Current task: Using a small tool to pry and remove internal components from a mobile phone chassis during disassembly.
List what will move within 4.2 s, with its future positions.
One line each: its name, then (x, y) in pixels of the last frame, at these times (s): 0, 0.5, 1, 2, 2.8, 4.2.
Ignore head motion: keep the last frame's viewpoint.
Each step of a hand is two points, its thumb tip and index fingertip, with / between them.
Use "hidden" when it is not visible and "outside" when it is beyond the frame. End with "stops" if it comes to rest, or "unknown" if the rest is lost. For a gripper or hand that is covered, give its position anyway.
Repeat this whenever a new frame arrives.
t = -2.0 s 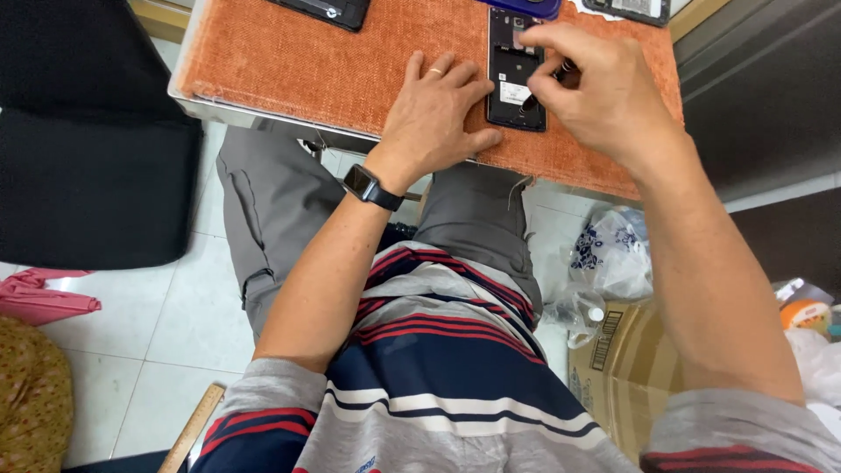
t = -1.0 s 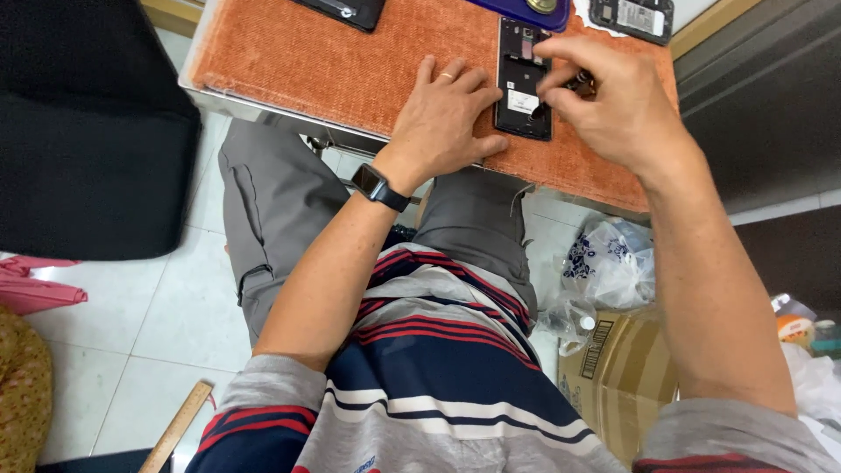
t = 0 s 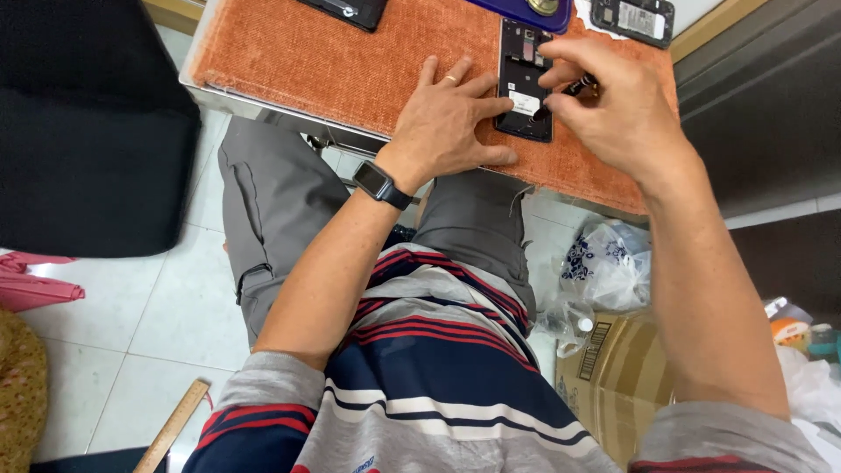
right hand: (553, 96)/(543, 50) (557, 87)/(552, 54) (547, 94)/(531, 50) (553, 95)/(545, 58) (569, 89)/(551, 57) (563, 83)/(556, 52)

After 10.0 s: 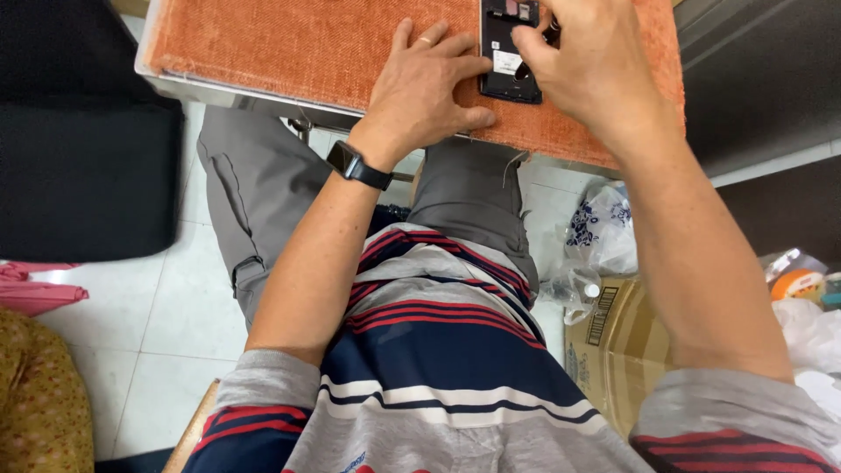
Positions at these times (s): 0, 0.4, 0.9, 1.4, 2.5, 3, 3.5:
small black precision screwdriver: (539, 49) (555, 38) hidden hidden (559, 47) (537, 48) (555, 38)
left hand: (497, 120)/(490, 71) (500, 121)/(499, 69) (504, 94)/(507, 47) (593, 26)/(624, 3) (555, 51)/(585, 56) (541, 38)/(546, 29) (547, 37)/(576, 28)
right hand: (538, 23)/(551, 27) (548, 33)/outside (544, 23)/outside (554, 55)/(556, 68) (566, 89)/(551, 69) (533, 105)/(536, 75) (549, 89)/(551, 68)

